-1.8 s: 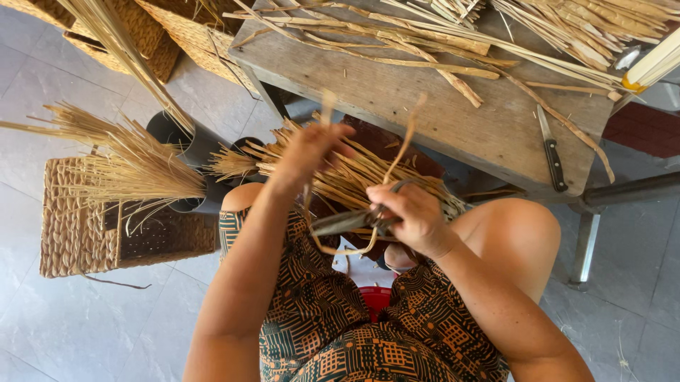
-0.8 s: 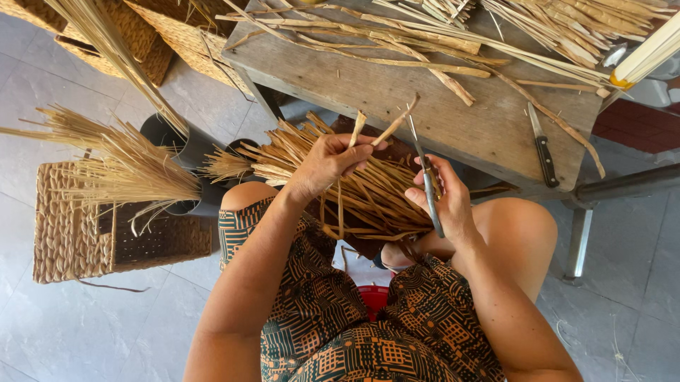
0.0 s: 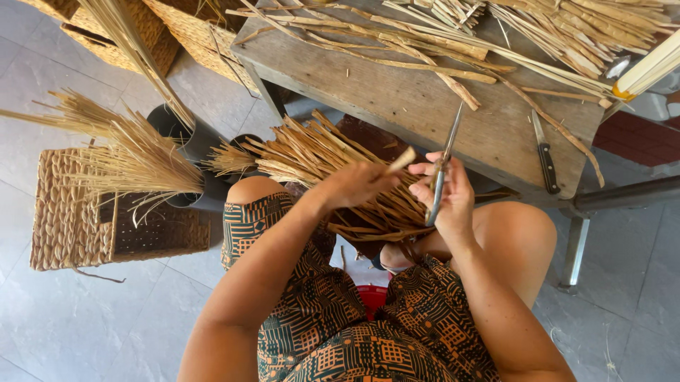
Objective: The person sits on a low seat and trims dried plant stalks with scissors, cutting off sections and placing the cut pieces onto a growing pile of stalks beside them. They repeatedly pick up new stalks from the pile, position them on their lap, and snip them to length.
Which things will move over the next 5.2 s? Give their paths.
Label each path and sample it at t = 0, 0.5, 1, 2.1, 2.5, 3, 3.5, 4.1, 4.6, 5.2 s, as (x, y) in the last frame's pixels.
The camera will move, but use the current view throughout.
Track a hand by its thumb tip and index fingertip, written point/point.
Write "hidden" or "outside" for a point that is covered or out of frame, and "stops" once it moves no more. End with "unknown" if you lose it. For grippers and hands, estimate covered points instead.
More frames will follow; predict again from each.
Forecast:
large metal scissors: (443, 164) (596, 141) (559, 76) (405, 144) (390, 163) (415, 158) (415, 163) (383, 178) (352, 230) (361, 216)
slender dried stalk: (356, 196) (440, 144) (414, 38) hidden hidden hidden hidden hidden hidden hidden
dried stalk with wide flat end: hidden hidden hidden (360, 119) (371, 154) (337, 152) (339, 155) (354, 163) (341, 211) (343, 198)
left hand: (396, 182)/(397, 177) (350, 153)/(359, 141) (314, 35)/outside (367, 133)/(368, 127) (359, 115)/(361, 103) (370, 133)/(370, 121) (370, 139)/(371, 130) (320, 101)/(333, 100) (349, 136)/(357, 143) (376, 141)/(382, 138)
right hand: (413, 187)/(431, 158) (547, 140)/(580, 130) (525, 78)/(550, 67) (388, 166)/(392, 146) (377, 183)/(382, 163) (399, 181)/(406, 151) (400, 182)/(405, 165) (369, 195)/(372, 173) (364, 213)/(363, 202) (366, 213)/(364, 195)

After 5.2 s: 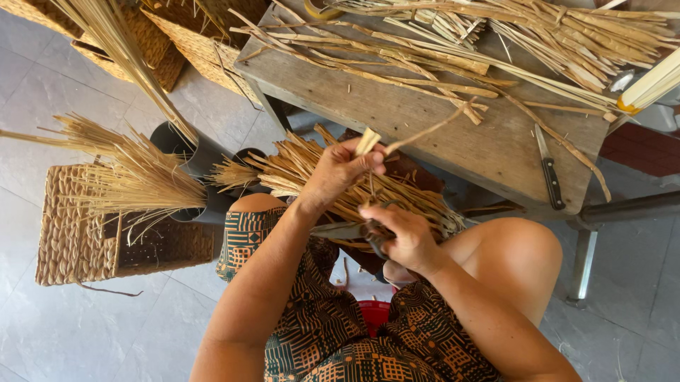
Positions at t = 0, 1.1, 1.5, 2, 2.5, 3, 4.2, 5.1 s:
large metal scissors: (363, 230) (441, 175) (444, 170) (615, 159) (582, 99) (560, 121) (374, 200) (472, 143)
dried stalk with wide flat end: (345, 212) (340, 187) (373, 197) (440, 155) (416, 49) hidden hidden hidden
long dried brown stalk: hidden hidden hidden hidden hidden hidden (326, 146) (390, 188)
left hand: (378, 155)/(384, 152) (375, 161)/(373, 158) (402, 196)/(400, 191) (347, 172)/(354, 158) (310, 45)/(288, 22) (365, 164)/(365, 166) (307, 104)/(299, 81) (401, 173)/(407, 166)
right hand: (368, 227)/(366, 209) (423, 186)/(426, 174) (415, 189)/(429, 166) (575, 150)/(600, 141) (549, 93)/(573, 88) (526, 130)/(539, 118) (376, 215)/(375, 191) (431, 166)/(447, 138)

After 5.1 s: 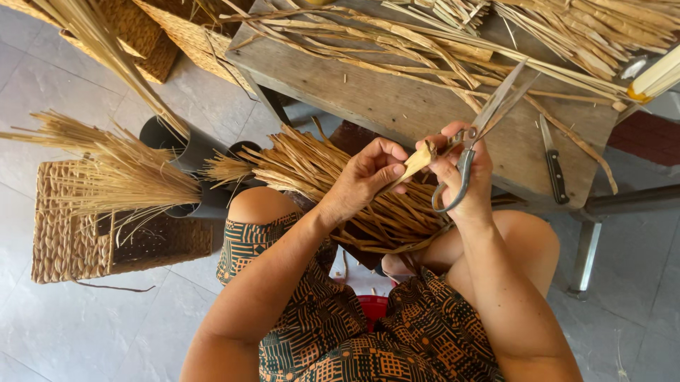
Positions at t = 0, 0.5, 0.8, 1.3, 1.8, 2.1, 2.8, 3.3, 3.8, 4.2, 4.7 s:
large metal scissors: (474, 135) (479, 135) (469, 138) (454, 150) (456, 149) (463, 139) (486, 130) (453, 139) (463, 134) (463, 137) (471, 130)
long dried brown stalk: (388, 183) (393, 178) (393, 173) (392, 174) (395, 175) (399, 173) (403, 178) (395, 169) (400, 177) (404, 158) (415, 151)
left hand: (399, 167)/(405, 159) (398, 167)/(403, 164) (405, 173)/(395, 163) (397, 170)/(391, 164) (400, 168)/(393, 163) (407, 179)/(402, 162) (413, 176)/(416, 166) (396, 160)/(406, 164) (401, 164)/(414, 167) (406, 164)/(399, 152) (422, 152)/(423, 143)
right hand: (431, 159)/(448, 130) (434, 162)/(453, 131) (423, 165)/(441, 135) (412, 169)/(431, 141) (414, 166)/(431, 142) (420, 162)/(436, 138) (436, 148)/(458, 126) (415, 159)/(433, 133) (425, 157)/(442, 128) (419, 158)/(440, 131) (429, 146)/(453, 123)

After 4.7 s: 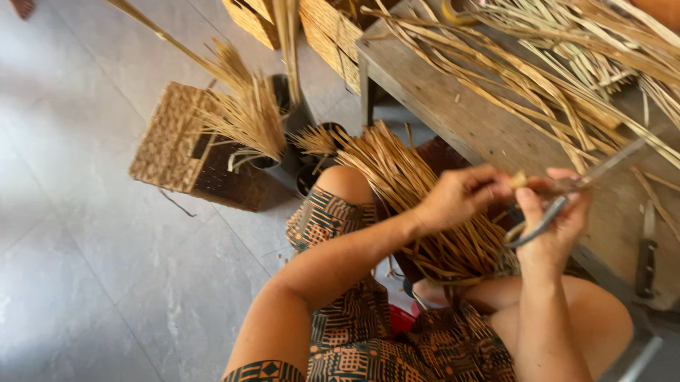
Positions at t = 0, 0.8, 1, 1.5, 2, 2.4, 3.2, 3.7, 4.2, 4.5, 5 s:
large metal scissors: (568, 189) (478, 199) (479, 202) (462, 199) (493, 200) (390, 251) (516, 211) (541, 213) (555, 223) (500, 223) outside
long dried brown stalk: (499, 189) (446, 215) (448, 214) (444, 204) (397, 226) (395, 257) (389, 199) (376, 192) (385, 268) (385, 264) (556, 173)
left hand: (507, 192)/(510, 185) (471, 166)/(469, 170) (470, 166)/(467, 172) (449, 146)/(452, 151) (344, 81)/(350, 86) (456, 174)/(467, 169) (439, 165)/(456, 161) (431, 182)/(442, 186) (457, 205)/(477, 161) (468, 229)/(506, 182) (402, 133)/(409, 132)
right hand: (516, 190)/(551, 175) (450, 211)/(477, 188) (451, 210)/(470, 192) (432, 214)/(449, 197) (486, 204)/(505, 191) (405, 255)/(399, 232) (497, 212)/(500, 195) (520, 214)/(514, 208) (502, 215)/(538, 204) (477, 220)/(502, 207) outside

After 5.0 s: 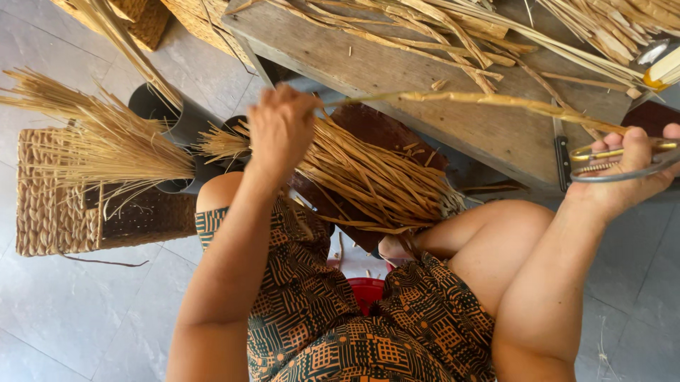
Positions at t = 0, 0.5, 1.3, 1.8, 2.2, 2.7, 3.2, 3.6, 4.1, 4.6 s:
large metal scissors: (643, 159) (600, 92) (557, 113) (498, 113) (413, 143) (427, 152) (430, 145) (393, 150) (396, 185) (365, 198)
long dried brown stalk: (467, 99) (426, 21) hidden hidden hidden hidden hidden hidden hidden hidden
dried stalk with frayed end: hidden hidden hidden (364, 118) (367, 135) (342, 139) (339, 138) (353, 131) (348, 248) (349, 231)
left hand: (310, 105)/(318, 101) (291, 42)/(276, 11) (334, 120)/(325, 113) (339, 80)/(323, 68) (353, 105)/(362, 94) (373, 121)/(374, 106) (370, 122)/(370, 118) (296, 86)/(314, 90) (326, 108)/(336, 111) (356, 108)/(370, 104)
right hand: (634, 133)/(669, 134) (566, 80)/(590, 75) (519, 118)/(532, 106) (464, 122)/(478, 105) (393, 154)/(401, 131) (405, 168)/(415, 132) (409, 161)/(415, 143) (386, 166)/(391, 142) (390, 171)/(398, 161) (371, 186)/(369, 170)

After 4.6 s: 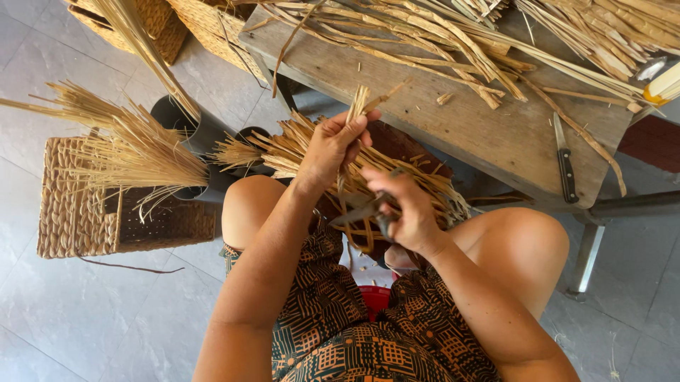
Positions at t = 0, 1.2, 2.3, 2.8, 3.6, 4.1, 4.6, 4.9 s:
large metal scissors: (372, 207) (441, 157) (582, 116) (538, 134) (411, 144) (392, 174) (416, 156) (413, 161)
dried stalk with frayed end: (356, 239) (383, 171) (455, 39) hidden hidden hidden hidden hidden
split dried stalk: hidden hidden hidden hidden (366, 122) (361, 152) (342, 140) (350, 148)
left hand: (364, 120)/(378, 117) (402, 174)/(406, 158) (332, 36)/(311, 24) (356, 139)/(329, 134) (369, 132)/(372, 130) (363, 111)/(364, 99) (358, 118)/(367, 121) (374, 128)/(376, 142)
right hand: (378, 195)/(376, 180) (406, 168)/(425, 148) (547, 103)/(567, 101) (514, 131)/(523, 124) (392, 162)/(401, 143) (377, 187)/(381, 167) (401, 179)/(405, 146) (400, 184)/(401, 158)

